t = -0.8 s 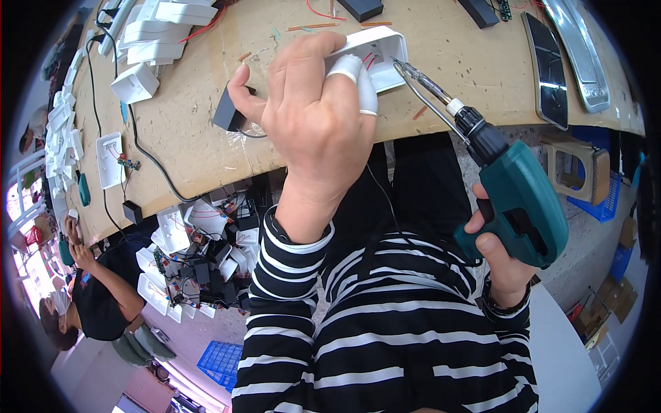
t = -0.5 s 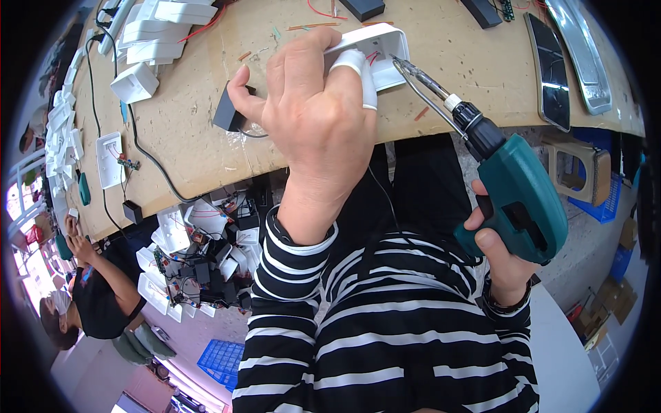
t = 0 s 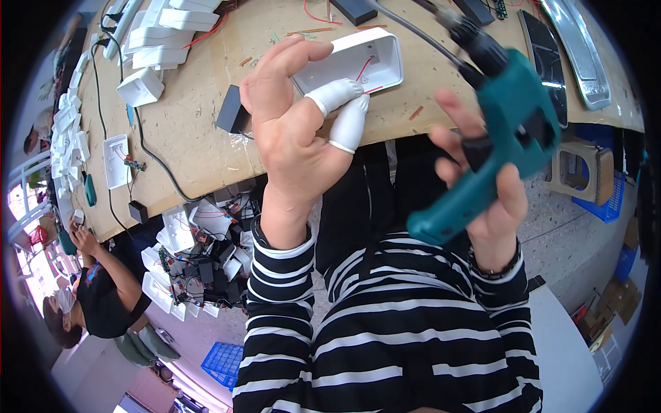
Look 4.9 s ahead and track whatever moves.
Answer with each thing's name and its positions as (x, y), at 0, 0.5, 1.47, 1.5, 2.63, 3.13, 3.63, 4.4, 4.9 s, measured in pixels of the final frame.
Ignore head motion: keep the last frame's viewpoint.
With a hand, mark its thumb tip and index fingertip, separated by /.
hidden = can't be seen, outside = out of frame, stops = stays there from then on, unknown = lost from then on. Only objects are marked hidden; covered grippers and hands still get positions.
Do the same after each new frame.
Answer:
teal soldering gun: (508, 119) (464, 83) (533, 144) (535, 152) (515, 154) (513, 142) (513, 137) (511, 140) (513, 143)
white plastic housing with red wires: (349, 65) (346, 63) (356, 59) (358, 59) (363, 56) stops
small black box with wire: (233, 109) (244, 111) (254, 112) stops
left hand: (352, 100)/(351, 90) (366, 95)/(363, 80) (347, 71)/(343, 61) (348, 70)/(343, 62) (358, 67)/(353, 66) stops
right hand: (520, 168)/(474, 90) (477, 108)/(432, 56) (520, 201)/(498, 122) (520, 207)/(504, 128) (492, 198)/(504, 133) (490, 188)/(502, 127) (493, 183)/(503, 128) (489, 186)/(498, 137) (489, 190)/(500, 134)

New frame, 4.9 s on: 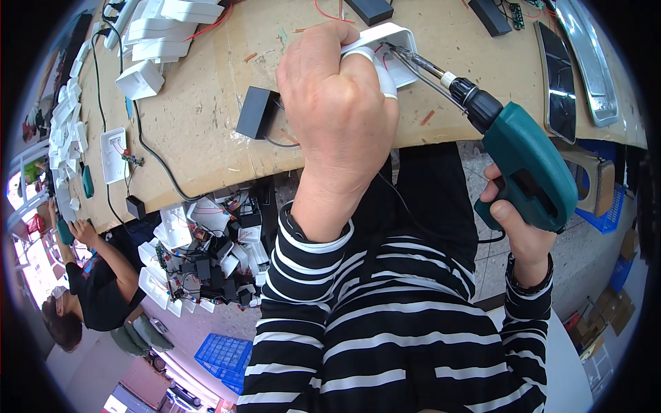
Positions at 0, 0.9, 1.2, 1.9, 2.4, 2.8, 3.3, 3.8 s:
teal soldering gun: (521, 159) (519, 159) (518, 160) (518, 164) (540, 186) (543, 189) (553, 193) (561, 200)
white plastic housing with red wires: (372, 58) (372, 57) (372, 57) (373, 58) (374, 58) (371, 58) (366, 67) (220, 56)
left hand: (366, 72)/(360, 71) (368, 71)/(361, 68) (367, 71)/(361, 68) (366, 70)/(361, 69) (364, 70)/(360, 71) (363, 73)/(359, 70) (384, 105)/(366, 55) (216, 102)/(180, 77)

